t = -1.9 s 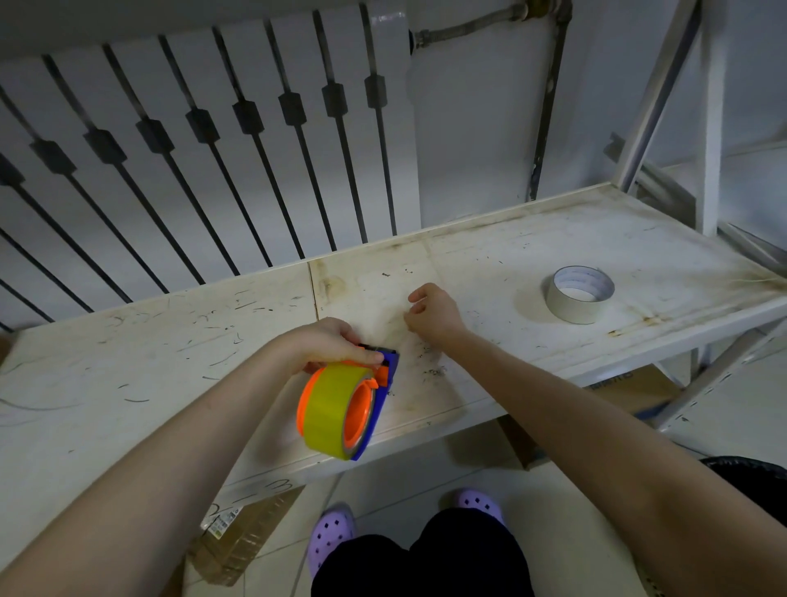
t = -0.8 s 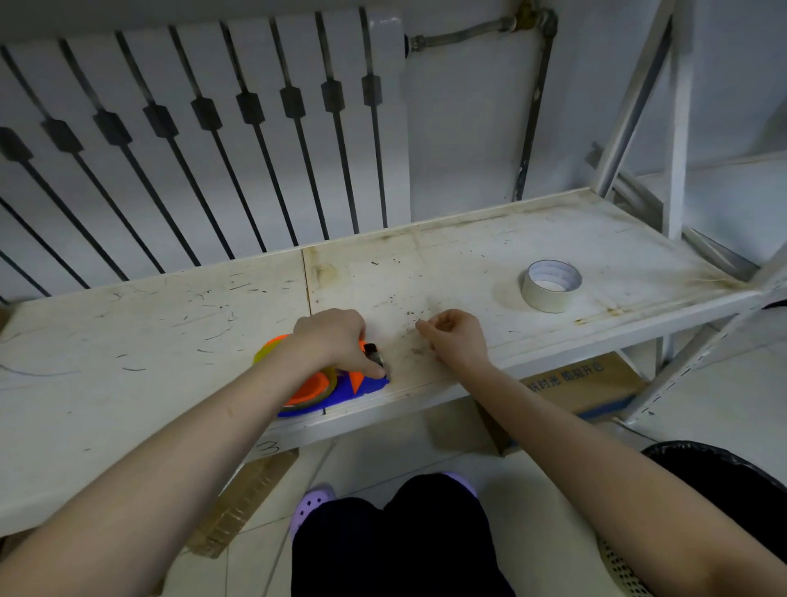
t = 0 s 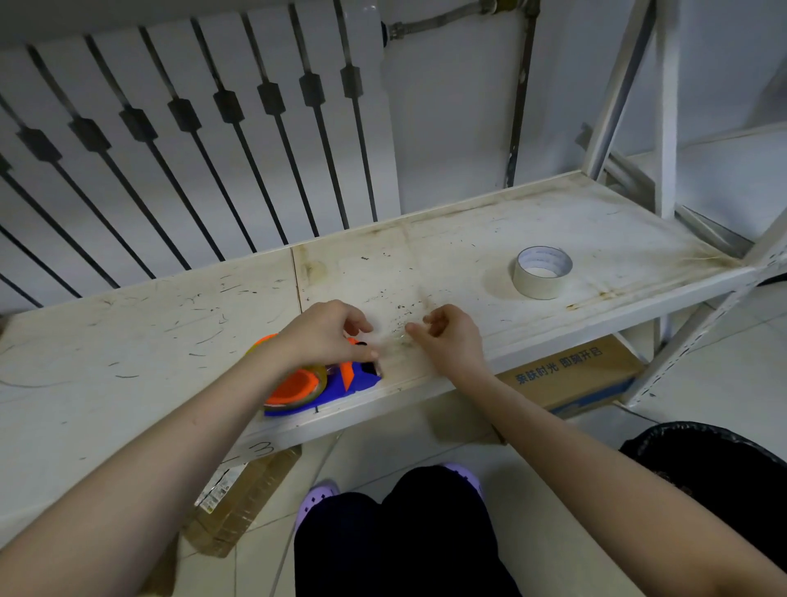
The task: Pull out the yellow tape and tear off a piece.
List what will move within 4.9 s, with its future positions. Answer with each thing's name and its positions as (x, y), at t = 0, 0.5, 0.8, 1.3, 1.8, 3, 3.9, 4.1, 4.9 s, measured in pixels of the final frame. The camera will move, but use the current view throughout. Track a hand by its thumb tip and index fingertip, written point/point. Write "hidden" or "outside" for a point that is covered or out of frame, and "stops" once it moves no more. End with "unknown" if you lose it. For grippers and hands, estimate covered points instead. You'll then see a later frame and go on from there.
left hand: (378, 354)/(371, 332) (368, 336)/(369, 340) (375, 343)/(371, 350) (349, 333)/(361, 340) (345, 314)/(348, 319) (352, 303)/(355, 308) (334, 321)/(338, 292) (355, 342)/(348, 314) (344, 349)/(348, 348)
right hand: (410, 322)/(425, 323) (433, 324)/(433, 322) (434, 327)/(432, 326) (432, 328)/(430, 329) (417, 268)/(432, 255) (375, 328)/(372, 339) (381, 311)/(387, 315) (383, 303)/(393, 312) (396, 305)/(402, 312)

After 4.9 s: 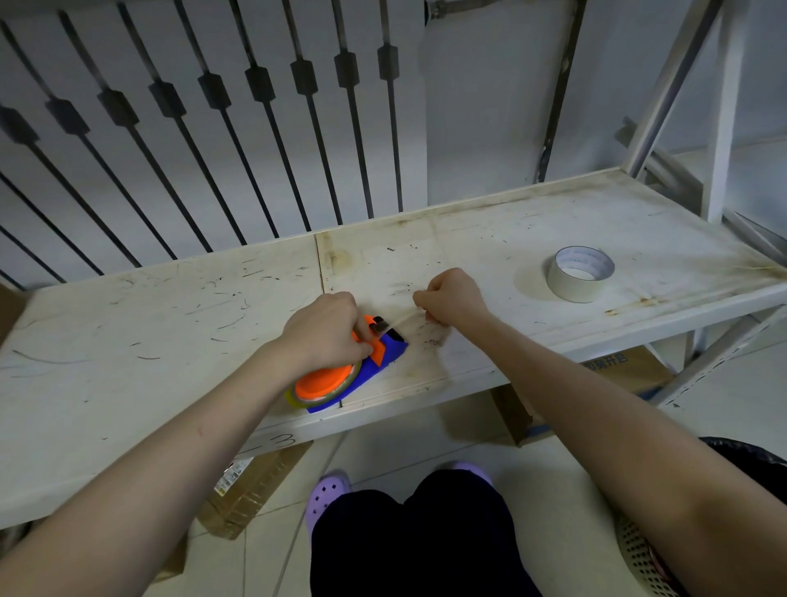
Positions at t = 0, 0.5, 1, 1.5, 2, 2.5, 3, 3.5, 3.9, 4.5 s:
blue and orange tape dispenser with yellow tape: (344, 366) (345, 366) (348, 366) (347, 365) (338, 365) (317, 367) (303, 368) (289, 367) (284, 366) (289, 349)
left hand: (372, 345)/(376, 343) (370, 354)/(374, 339) (369, 346)/(379, 327) (369, 352)/(383, 338) (357, 356)/(361, 305) (363, 374)/(363, 304) (368, 367)/(355, 323) (354, 362)/(344, 310) (340, 366)/(336, 312) (341, 346)/(333, 287)
right hand: (426, 301)/(432, 308) (411, 294)/(416, 303) (393, 288)/(407, 305) (407, 292)/(419, 310) (422, 314)/(426, 342) (417, 326)/(404, 334) (410, 306)/(399, 326) (430, 300)/(421, 320) (387, 316)/(380, 365) (386, 288)/(381, 301)

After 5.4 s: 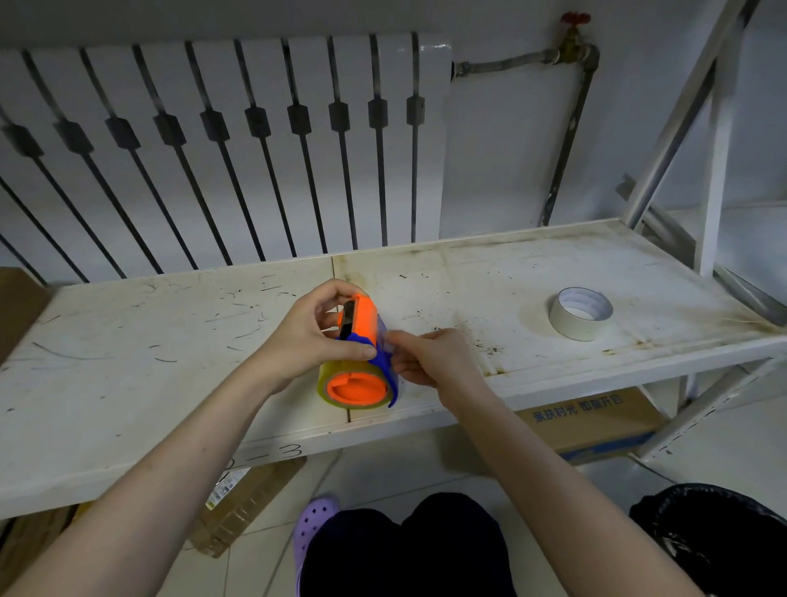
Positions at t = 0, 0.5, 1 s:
blue and orange tape dispenser with yellow tape: (357, 357) (362, 352) (408, 349)
left hand: (379, 359)/(371, 304) (379, 334)/(365, 293) (391, 275)/(380, 300)
right hand: (384, 335)/(391, 354) (405, 365)/(404, 341) (435, 362)/(426, 359)

